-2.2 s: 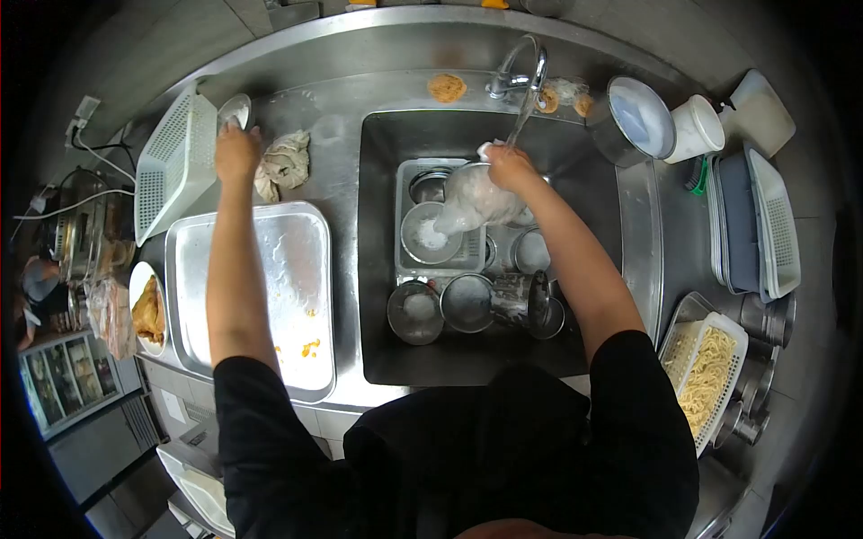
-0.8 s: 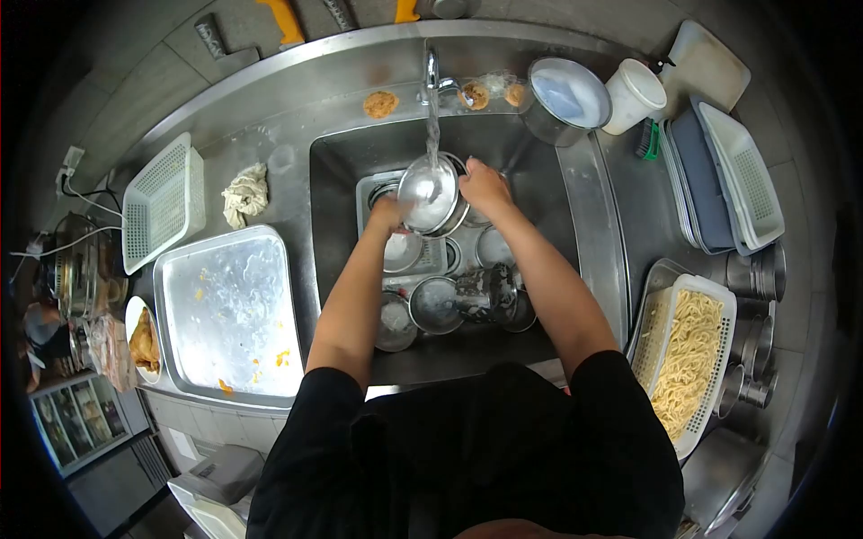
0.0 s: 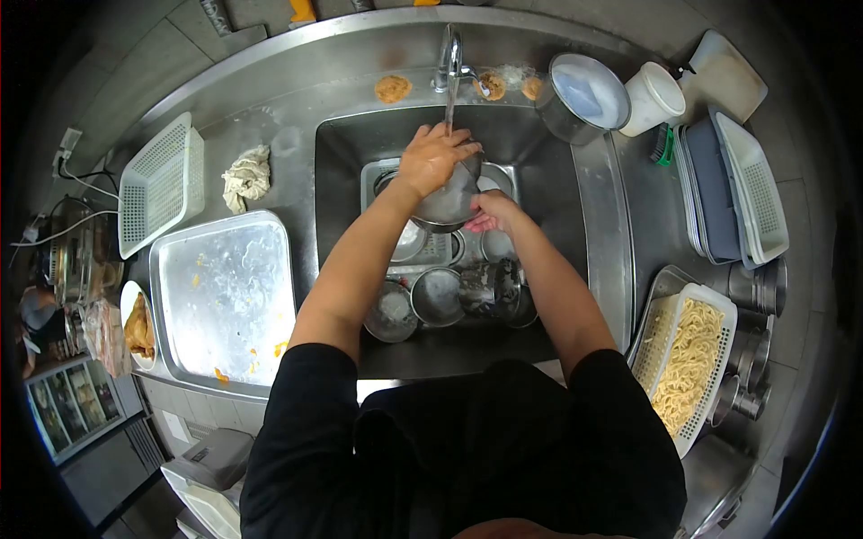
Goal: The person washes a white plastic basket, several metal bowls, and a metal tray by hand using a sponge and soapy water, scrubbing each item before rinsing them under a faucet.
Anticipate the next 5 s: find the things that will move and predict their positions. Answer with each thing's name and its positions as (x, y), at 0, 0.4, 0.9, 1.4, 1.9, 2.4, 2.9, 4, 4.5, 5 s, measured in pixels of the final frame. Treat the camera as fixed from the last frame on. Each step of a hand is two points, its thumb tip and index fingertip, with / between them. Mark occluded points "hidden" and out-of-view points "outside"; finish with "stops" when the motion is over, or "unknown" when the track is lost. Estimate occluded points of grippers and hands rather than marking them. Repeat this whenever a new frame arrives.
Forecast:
white perforated plastic basket: (160, 185) (160, 185) (160, 185) (160, 185) (160, 185) (160, 185) (160, 185) (160, 185) (157, 186) (193, 174)
round steel bowl: (446, 198) (437, 186) (430, 177) (419, 181) (400, 187) (394, 210) (398, 232) (390, 234) stops
round steel bowl: (452, 164) (377, 170) (391, 220) (415, 221) (400, 188) (396, 213) hidden hidden hidden hidden
left hand: (453, 158)/(477, 147) (358, 160)/(363, 140) (362, 196)/(360, 195) (392, 199)/(397, 199) (390, 199)/(380, 185) (365, 179)/(367, 172) (372, 230)/(361, 226) (430, 156)/(421, 150) (194, 193)/(183, 194) (220, 227)/(209, 218)
right hand: (471, 204)/(467, 209) (469, 187)/(470, 188) (457, 155)/(460, 149) (455, 170)/(458, 170) (435, 165)/(436, 160) (408, 130)/(414, 136) (419, 146)/(419, 147) (487, 101)/(496, 95) (474, 81)/(477, 84) (571, 67)/(583, 55)

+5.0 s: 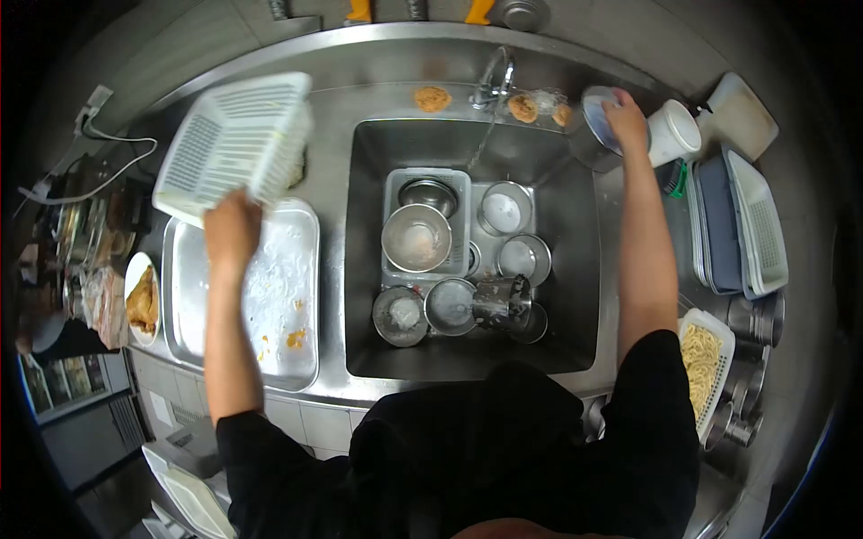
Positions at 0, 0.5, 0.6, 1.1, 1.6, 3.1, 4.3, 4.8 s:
white perforated plastic basket: (235, 148) (307, 215) (310, 212) (470, 268) (466, 272) (481, 239) (507, 230) (508, 233)
soapy blue sponge: (603, 116) (597, 108) (612, 104) (476, 158) (542, 232) (538, 255) (437, 293) (432, 272)
left hand: (254, 206)/(243, 196) (233, 156)/(202, 149) (222, 175)/(205, 172) (414, 209)/(398, 198) (385, 286)/(372, 278) (399, 249)/(394, 244) (414, 260)/(413, 250) (416, 244)/(417, 248)
right hand: (602, 98)/(613, 88) (586, 121)/(596, 109) (604, 110)/(616, 99) (443, 177)/(453, 126) (522, 230)/(538, 217) (528, 260)/(539, 232) (446, 296)/(438, 290) (430, 276)/(432, 256)

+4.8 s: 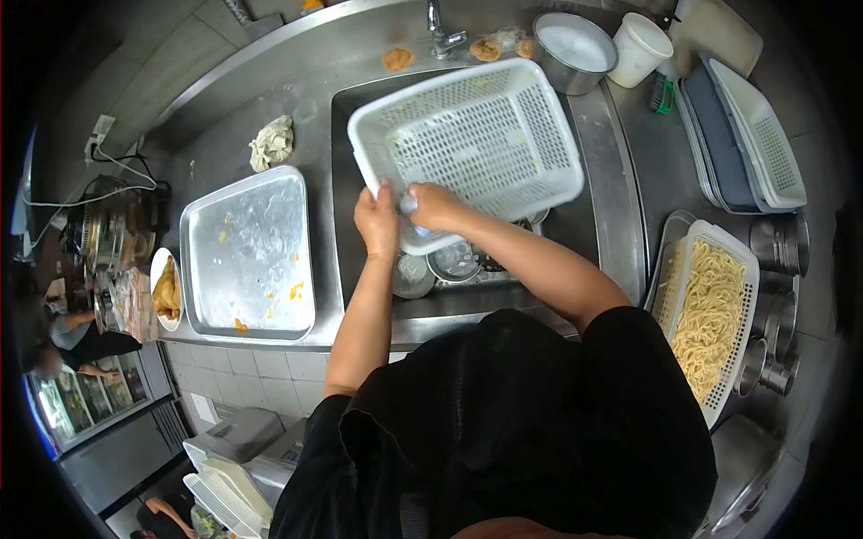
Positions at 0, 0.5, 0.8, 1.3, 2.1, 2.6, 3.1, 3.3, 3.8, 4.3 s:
white perforated plastic basket: (467, 152) (467, 153) (484, 172) (474, 185) (485, 190) (479, 182) (471, 177) (460, 169) (446, 167) (450, 169)
soapy blue sponge: (410, 208) (408, 193) (434, 114) (459, 137) (419, 179) (424, 204) (416, 205) (402, 222) (493, 207) (487, 202)
left hand: (385, 180)/(391, 186) (389, 177)/(393, 188) (402, 196)/(400, 200) (392, 211)/(387, 205) (396, 201)/(394, 198) (395, 195)/(391, 191) (391, 194)/(388, 191) (382, 180)/(379, 180) (365, 177)/(358, 178) (362, 179)/(358, 178)
right hand: (412, 213)/(412, 196) (406, 190)/(405, 176) (434, 113)/(440, 99) (462, 135)/(467, 118) (426, 176)/(421, 171) (423, 187)/(424, 185) (406, 193)/(411, 190) (403, 228)/(401, 223) (499, 210)/(495, 207) (492, 200)/(491, 197)

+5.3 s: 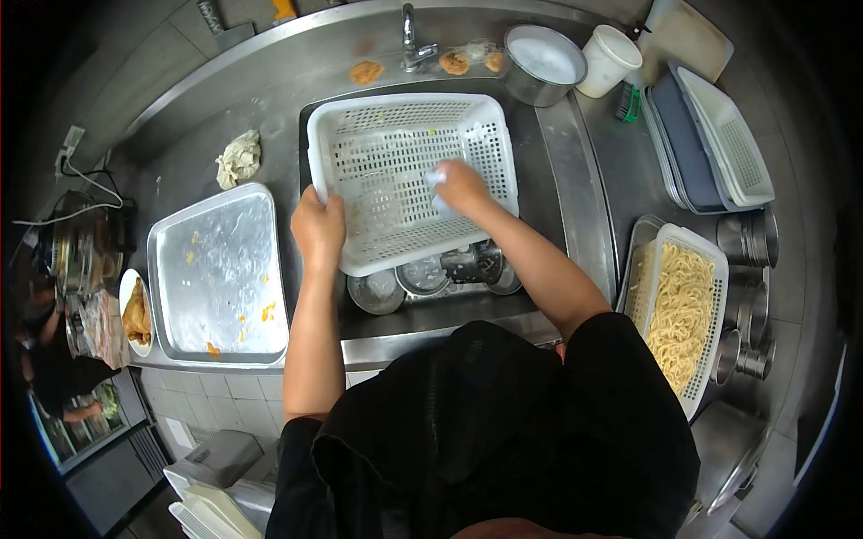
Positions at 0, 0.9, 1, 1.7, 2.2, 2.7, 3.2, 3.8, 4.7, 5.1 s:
white perforated plastic basket: (413, 181) (439, 193) (414, 195) (419, 176) (429, 210) (406, 183) (392, 198) (402, 208) (395, 183) (387, 178)
soapy blue sponge: (440, 187) (385, 145) (440, 143) (367, 220) (407, 191) (450, 143) (465, 107) (401, 150) (385, 118) (495, 138)
left hand: (332, 197)/(326, 195) (350, 208)/(346, 205) (328, 218)/(323, 215) (347, 189)/(341, 186) (379, 188)/(364, 168) (359, 172)/(349, 200) (289, 218)/(296, 240) (331, 167)/(349, 184) (308, 171)/(327, 187) (298, 218)/(322, 205)
right hand: (437, 187)/(434, 177) (391, 152)/(389, 140) (439, 148)/(435, 131) (365, 215)/(365, 206) (418, 213)/(404, 189) (447, 153)/(443, 131) (460, 114)/(458, 91) (402, 182)/(385, 144) (383, 146)/(364, 108) (487, 130)/(478, 127)

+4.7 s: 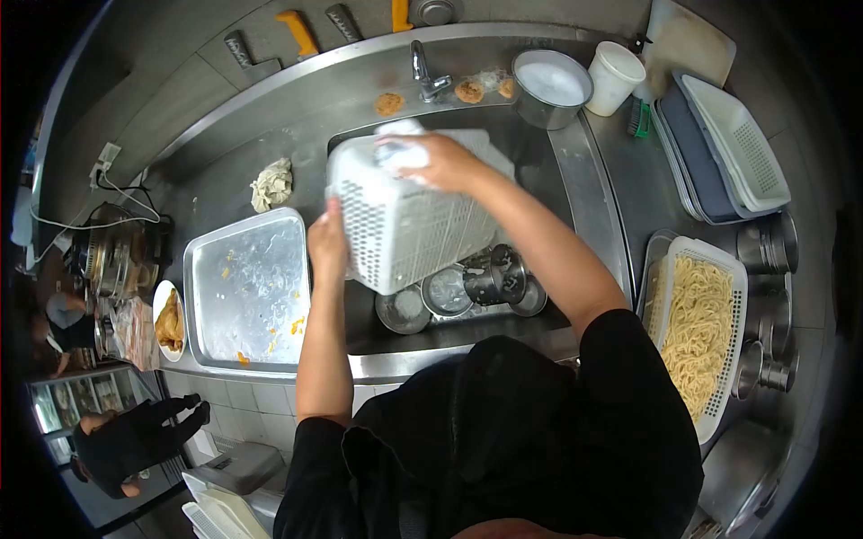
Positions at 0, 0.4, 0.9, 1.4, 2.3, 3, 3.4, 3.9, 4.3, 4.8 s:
white perforated plastic basket: (415, 209) (411, 205) (418, 219) (439, 204) (479, 201) stops
round steel bowl: hidden hidden hidden hidden (402, 230) (398, 181) (439, 194) (451, 225) (455, 233) (439, 239)
soapy blue sponge: (401, 150) (508, 163) (425, 195) (494, 188) (573, 77) (525, 84) (431, 220) (453, 207) (438, 212) (430, 200)
left hand: (334, 198)/(352, 212) (326, 241)/(349, 229) (345, 247)/(368, 236) (428, 229)/(422, 233) (384, 248)/(368, 251) (368, 198)/(368, 188) (410, 208)/(410, 191) (421, 232)/(424, 215) (418, 237)/(425, 221) (402, 235)/(408, 230)
right hand: (400, 175)/(381, 141) (499, 156)/(492, 153) (422, 209)/(412, 186) (481, 186)/(480, 177) (564, 78)/(566, 66) (509, 82)/(523, 76) (434, 235)/(429, 215) (453, 226)/(446, 210) (438, 228)/(432, 214) (438, 207)/(431, 201)

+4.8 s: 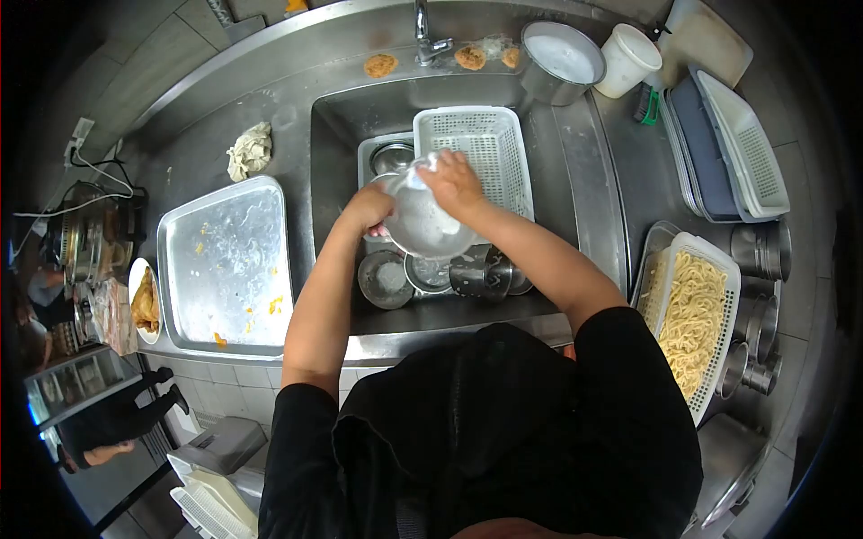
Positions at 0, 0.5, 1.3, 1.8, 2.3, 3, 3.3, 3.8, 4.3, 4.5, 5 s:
round steel bowl: (430, 213) (437, 181) (422, 196) (431, 192) (428, 204) (422, 170) (463, 168) (471, 156) stops
round steel bowl: (382, 197) (382, 197) (382, 197) (382, 197) (382, 197) (382, 197) (382, 197) (389, 195) (408, 191) (398, 173) (443, 215)
soapy blue sponge: (422, 171) (411, 188) (433, 197) (407, 206) (420, 149) (450, 215) (502, 205) (505, 206) (427, 166) (432, 225) (467, 191)
left hand: (389, 208)/(396, 202) (404, 181)/(400, 166) (392, 184)/(394, 188) (397, 187)/(399, 182) (389, 177)/(398, 188) (445, 190)/(442, 198) (466, 196)/(463, 182) (404, 225)/(397, 222) (386, 187)/(395, 212) (436, 199)/(419, 206) (410, 184)/(400, 194)
right hand: (431, 179)/(423, 171) (411, 208)/(407, 199) (434, 209)/(426, 200) (409, 214)/(405, 193) (418, 161)/(420, 135) (450, 180)/(433, 181) (507, 182)/(494, 186) (508, 187)/(496, 188) (421, 153)/(409, 152) (423, 191)/(408, 201) (455, 190)/(455, 181)

